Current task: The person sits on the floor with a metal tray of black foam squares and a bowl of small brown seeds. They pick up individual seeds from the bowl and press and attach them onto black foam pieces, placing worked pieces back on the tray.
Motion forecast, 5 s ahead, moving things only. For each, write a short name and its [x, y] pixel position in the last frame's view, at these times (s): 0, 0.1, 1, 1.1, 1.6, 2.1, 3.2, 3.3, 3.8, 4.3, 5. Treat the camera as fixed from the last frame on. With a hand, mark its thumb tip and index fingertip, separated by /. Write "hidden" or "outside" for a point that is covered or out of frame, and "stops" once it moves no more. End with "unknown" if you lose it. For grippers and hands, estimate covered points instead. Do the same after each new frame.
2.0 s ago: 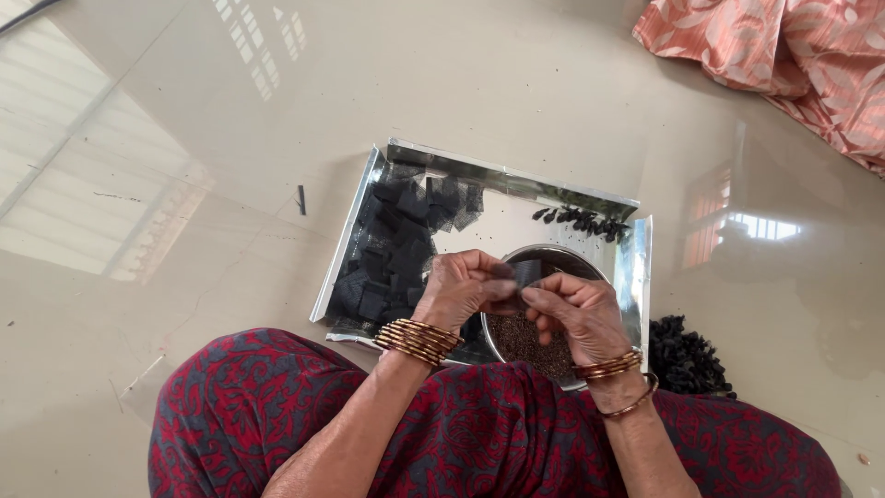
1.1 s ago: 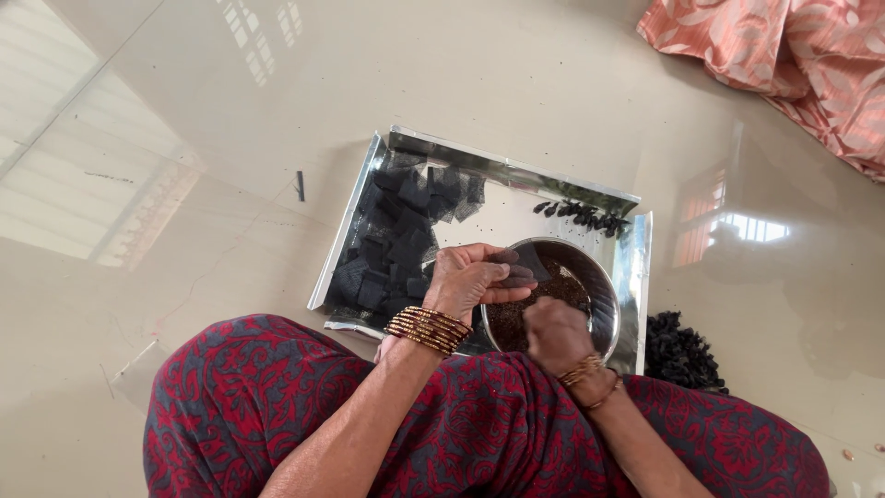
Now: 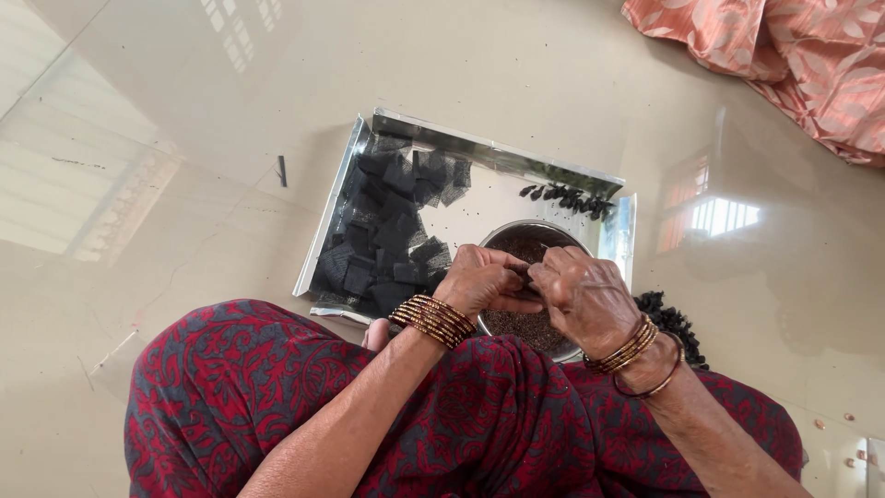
black foam square: [523, 275] [526, 277] [540, 295] [537, 297] [539, 306] [538, 311] [547, 306] [547, 304] [552, 289] [548, 277] [552, 270]
left hand: [523, 278]/[535, 276] [524, 277]/[535, 276] [524, 290]/[531, 287] [526, 292]/[531, 290] [519, 294]/[527, 291] [519, 299]/[527, 297] [518, 296]/[531, 291] [523, 299]/[532, 290] [540, 295]/[540, 281] [541, 281]/[540, 267] [541, 272]/[539, 260]
right hand: [550, 291]/[539, 276] [549, 279]/[544, 277] [561, 295]/[553, 298] [560, 299]/[554, 300] [558, 306]/[552, 300] [551, 309]/[546, 306] [586, 308]/[565, 296] [584, 317]/[565, 295] [581, 294]/[567, 285] [576, 286]/[564, 276] [569, 284]/[563, 263]

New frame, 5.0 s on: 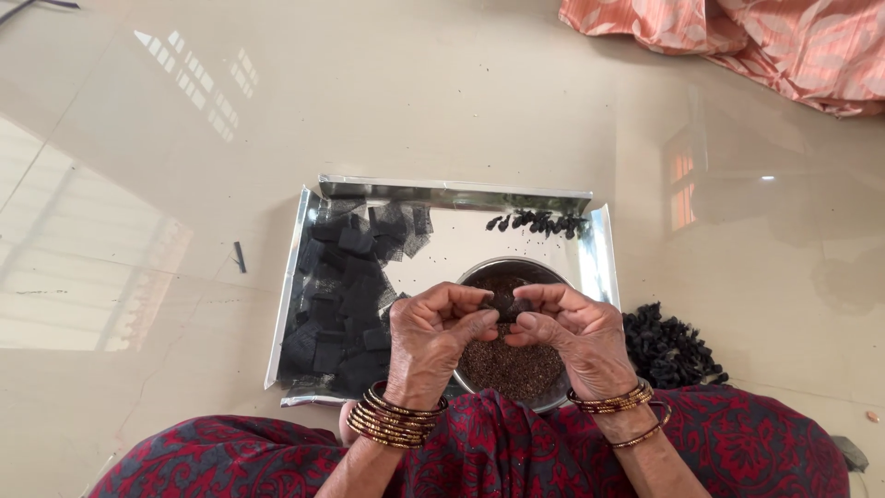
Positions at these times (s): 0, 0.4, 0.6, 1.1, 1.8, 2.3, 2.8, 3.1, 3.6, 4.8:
black foam square: [505, 306] [500, 304] [504, 303] [504, 305] [503, 303] [524, 319] [521, 313] [527, 311] [520, 312] [515, 318]
left hand: [492, 312]/[488, 299] [494, 316]/[490, 289] [494, 316]/[494, 291] [493, 314]/[492, 297] [494, 313]/[487, 292] [498, 320]/[499, 304] [502, 317]/[505, 302] [509, 321]/[507, 309] [503, 316]/[499, 316] [504, 316]/[503, 303]
right hand: [525, 317]/[519, 293] [525, 319]/[519, 307] [529, 317]/[525, 296] [519, 321]/[524, 301] [526, 323]/[527, 305] [569, 301]/[535, 306] [548, 322]/[539, 308] [552, 316]/[544, 305] [544, 313]/[545, 309] [532, 318]/[533, 309]

